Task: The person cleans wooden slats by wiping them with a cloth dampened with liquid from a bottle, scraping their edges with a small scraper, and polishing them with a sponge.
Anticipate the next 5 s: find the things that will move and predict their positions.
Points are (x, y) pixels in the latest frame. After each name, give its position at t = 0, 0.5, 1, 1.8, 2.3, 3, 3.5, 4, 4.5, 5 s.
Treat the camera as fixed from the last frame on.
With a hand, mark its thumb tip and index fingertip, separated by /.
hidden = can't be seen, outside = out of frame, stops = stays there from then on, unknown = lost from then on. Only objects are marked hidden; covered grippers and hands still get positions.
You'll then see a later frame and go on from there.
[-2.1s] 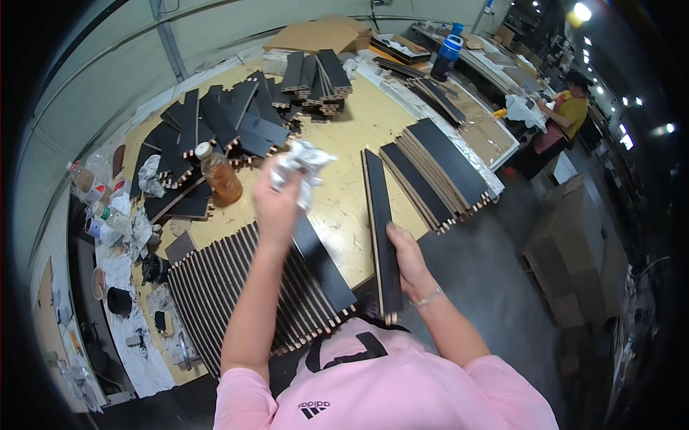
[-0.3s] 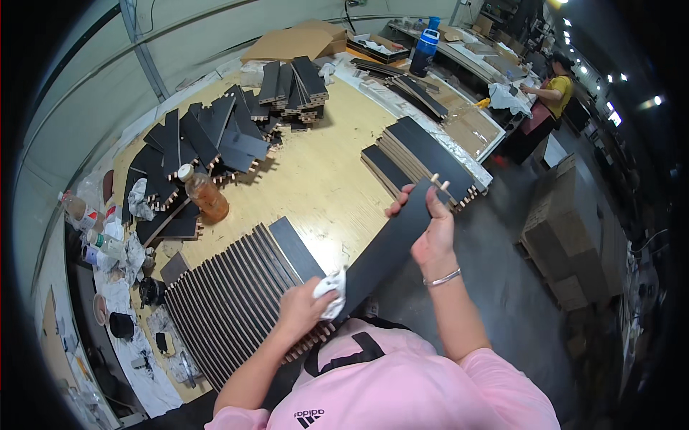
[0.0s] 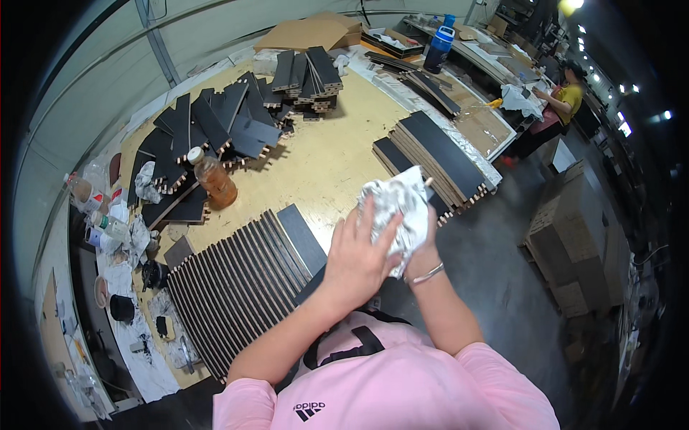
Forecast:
white crumpled cloth: (398, 213) (338, 257) (337, 239) (339, 251) (337, 297) (374, 287) (299, 289) (298, 290) (266, 283) (263, 259)
black wooden slat with dowels: (312, 286) (388, 238) (366, 280) (395, 191) (404, 193) (408, 209) (401, 192) (419, 178) stops
black wooden slat with dowels: (305, 242) (305, 242) (305, 242) (305, 242) (305, 242) (305, 242) (305, 242) (305, 242) (343, 212) (334, 202)
left hand: (390, 255)/(397, 213) (340, 277)/(343, 242) (325, 249)/(335, 233) (322, 277)/(336, 253) (347, 294)/(337, 291) (377, 286)/(382, 274) (296, 281)/(291, 278) (295, 280)/(290, 278) (253, 272)/(254, 270) (246, 250)/(247, 249)
right hand: (414, 187)/(390, 186) (437, 184)/(413, 185) (360, 293)/(363, 293) (418, 178)/(383, 180) (427, 181)/(389, 178) (434, 200)/(403, 193) (402, 201)/(406, 188) (388, 189)/(389, 180) (318, 276)/(322, 249) (337, 247)/(330, 243)

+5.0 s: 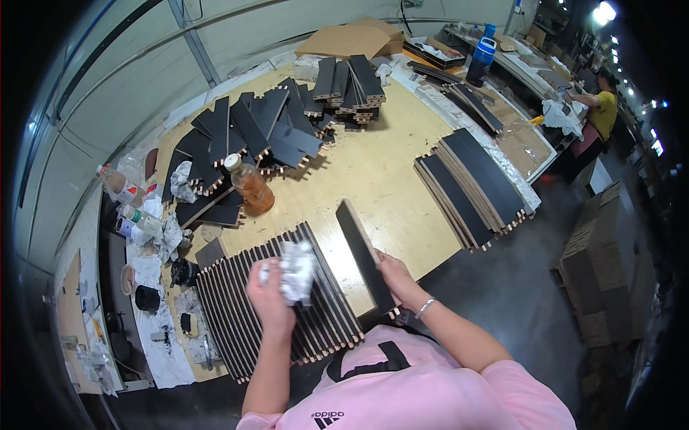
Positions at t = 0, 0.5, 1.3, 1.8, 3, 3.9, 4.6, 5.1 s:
white crumpled cloth: (295, 272) (394, 271) (371, 259) (312, 266) stops
black wooden slat with dowels: (366, 257) (377, 240) (423, 231) (341, 244) (411, 226) (422, 227) (423, 214) (364, 251)
yellow and black sponge: (186, 322) (186, 322) (186, 322) (186, 322) (379, 298) (359, 293) (347, 299) (363, 281)
left hand: (277, 266)/(279, 264) (383, 276)/(391, 269) (357, 265)/(361, 255) (206, 318)/(199, 312) (372, 316)/(371, 295) (353, 309)/(354, 289) (342, 316)/(343, 298) (353, 296)/(357, 281)
right hand: (371, 267)/(365, 262) (406, 260)/(386, 263) (436, 230)/(404, 233) (406, 242)/(372, 246) (412, 232)/(401, 221) (424, 231)/(396, 229) (426, 231)/(402, 225) (384, 272)/(377, 247)

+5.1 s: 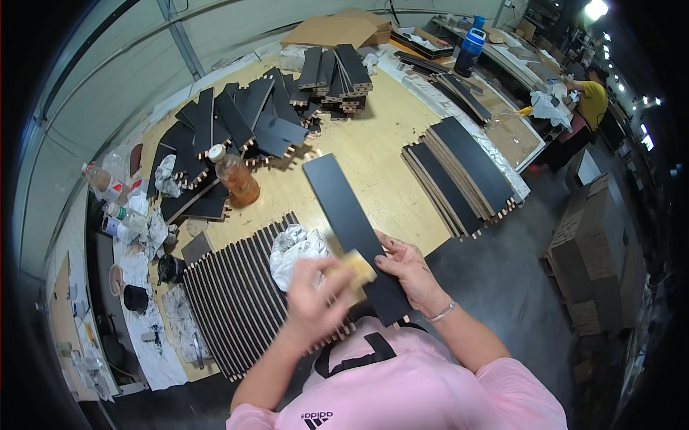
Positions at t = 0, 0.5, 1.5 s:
black wooden slat with dowels: (356, 236) (356, 259) (364, 256)
yellow and black sponge: (353, 271) (287, 206) (351, 247)
left hand: (344, 287)/(348, 271) (282, 224)/(276, 206) (345, 265)/(343, 246)
right hand: (374, 262)/(366, 236) (381, 282)/(371, 255) (371, 260)/(358, 271)

